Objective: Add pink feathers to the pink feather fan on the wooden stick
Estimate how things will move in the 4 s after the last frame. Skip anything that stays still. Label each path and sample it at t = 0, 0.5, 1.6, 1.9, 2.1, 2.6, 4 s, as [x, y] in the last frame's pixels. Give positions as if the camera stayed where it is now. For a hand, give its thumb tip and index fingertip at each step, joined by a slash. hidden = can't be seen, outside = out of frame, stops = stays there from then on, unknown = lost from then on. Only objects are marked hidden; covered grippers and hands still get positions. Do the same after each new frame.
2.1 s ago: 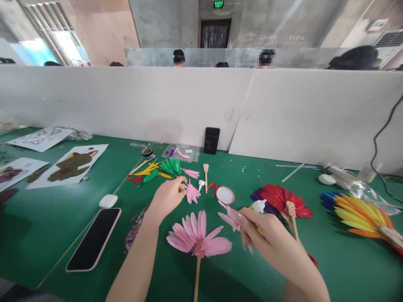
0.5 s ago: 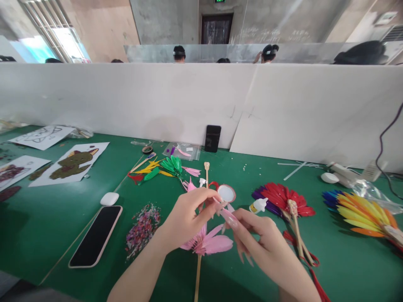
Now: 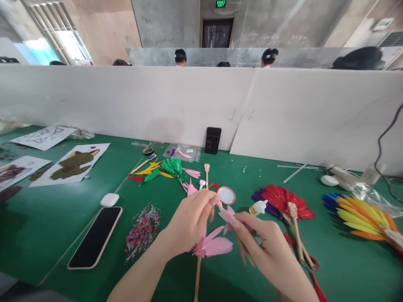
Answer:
left hand: [212, 200]/[217, 211] [216, 206]/[220, 210] [217, 208]/[219, 215] [215, 207]/[219, 213] [220, 211]/[220, 214] [215, 206]/[219, 211] [217, 209]/[211, 221]
right hand: [231, 221]/[239, 244] [235, 216]/[236, 241] [233, 215]/[235, 242] [234, 213]/[236, 243] [236, 214]/[238, 245] [233, 214]/[235, 243] [225, 222]/[227, 251]

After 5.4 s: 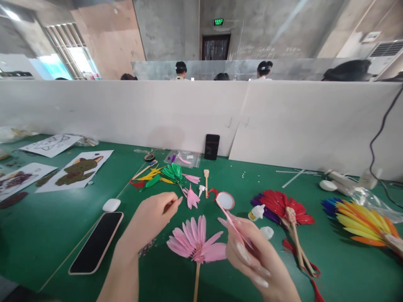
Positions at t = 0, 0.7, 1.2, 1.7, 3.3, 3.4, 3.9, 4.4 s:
single pink feather: [232, 223] [231, 235] [237, 225] [235, 215] [253, 295] outside outside outside
left hand: [178, 201]/[171, 213] [189, 223]/[192, 198] [230, 210]/[228, 230] [225, 207]/[225, 216] [253, 295]/[249, 280] outside outside outside
right hand: [231, 217]/[240, 251] [230, 227]/[239, 265] [243, 231]/[238, 245] [246, 222]/[234, 212] outside unknown

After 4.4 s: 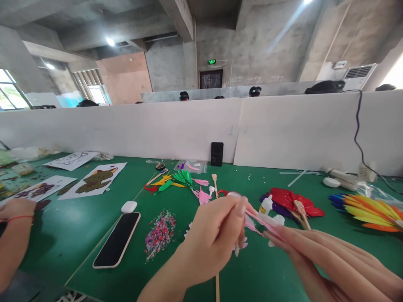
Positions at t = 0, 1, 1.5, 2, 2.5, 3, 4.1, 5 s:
single pink feather: [259, 218] [266, 221] [267, 216] [262, 217] [259, 216] [276, 225] [261, 220] [247, 222]
left hand: [243, 206]/[249, 237] [250, 215]/[256, 223] [249, 208]/[256, 214] [242, 208]/[251, 213] [239, 203]/[245, 208] [224, 188]/[230, 197] [250, 211]/[253, 216] [242, 200]/[236, 213]

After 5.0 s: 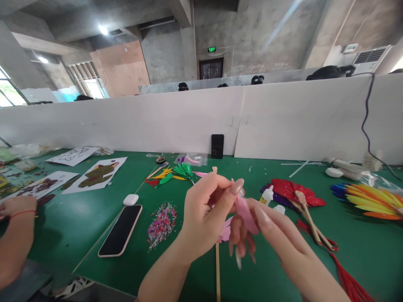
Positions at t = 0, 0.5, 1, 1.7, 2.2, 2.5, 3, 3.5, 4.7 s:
single pink feather: [246, 213] [249, 204] [250, 206] [250, 212] [254, 213] [252, 208] [250, 209] [253, 210] [257, 205]
left hand: [241, 191]/[234, 204] [235, 191]/[235, 207] [253, 203]/[247, 205] [253, 200]/[239, 212] [257, 203]/[257, 211] [250, 195]/[244, 206] [232, 189]/[235, 202] [245, 197]/[245, 201] [157, 223]/[154, 233]
right hand: [244, 214]/[237, 235] [250, 215]/[253, 245] [251, 215]/[246, 238] [248, 226]/[259, 255] [255, 221]/[250, 253] [243, 224]/[244, 230] [258, 218]/[244, 232] [259, 220]/[254, 230] [256, 203]/[253, 206]

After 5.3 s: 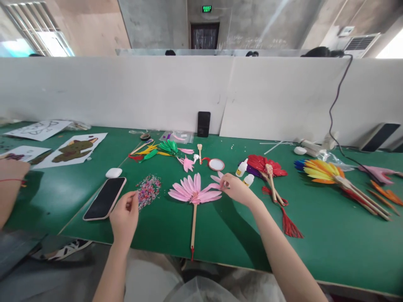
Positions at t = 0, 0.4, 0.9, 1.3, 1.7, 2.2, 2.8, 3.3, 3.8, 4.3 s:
single pink feather: [222, 177] [214, 170] [211, 179] [205, 183] stops
left hand: [138, 195]/[136, 193] [141, 194]/[135, 187] [134, 198]/[130, 192] [137, 194]/[140, 186] [163, 193]/[163, 182] [204, 211]/[199, 192] [203, 210]/[199, 192] [204, 211]/[200, 192] [203, 210]/[200, 192] [202, 181]/[203, 171]
right hand: [223, 186]/[222, 188] [213, 171]/[211, 171] [209, 173]/[211, 180] [204, 179]/[208, 184] [205, 182]/[207, 185] [206, 182]/[209, 179] [210, 180]/[211, 183] [211, 179]/[212, 182] [223, 171]/[221, 173] [220, 179]/[222, 181]

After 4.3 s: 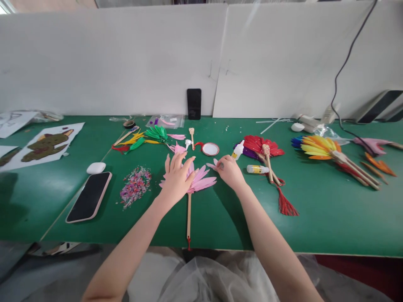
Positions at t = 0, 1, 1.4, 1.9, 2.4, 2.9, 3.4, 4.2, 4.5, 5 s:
small bunch of pink feathers: [213, 167] [198, 157] [196, 155] [195, 157] [195, 157] [194, 156] [199, 160] [186, 150] [188, 153] [194, 157]
small white glue bottle with yellow label: [256, 169] [248, 173] [258, 163] [242, 163] [240, 160] stops
left hand: [195, 170]/[195, 159] [192, 156]/[194, 159] [189, 154]/[190, 156] [189, 156]/[190, 158] [189, 155]/[190, 157] [188, 155]/[189, 156] [192, 155]/[193, 157] [176, 146]/[176, 152] [177, 145]/[175, 150] [191, 153]/[190, 155]
right hand: [214, 166]/[217, 167] [245, 164]/[247, 169] [254, 168]/[253, 160] [241, 169]/[235, 163] [236, 169]/[231, 162] [255, 175]/[251, 173] [219, 165]/[216, 165] [219, 148]/[214, 158] [209, 154]/[213, 148] [196, 167]/[197, 173]

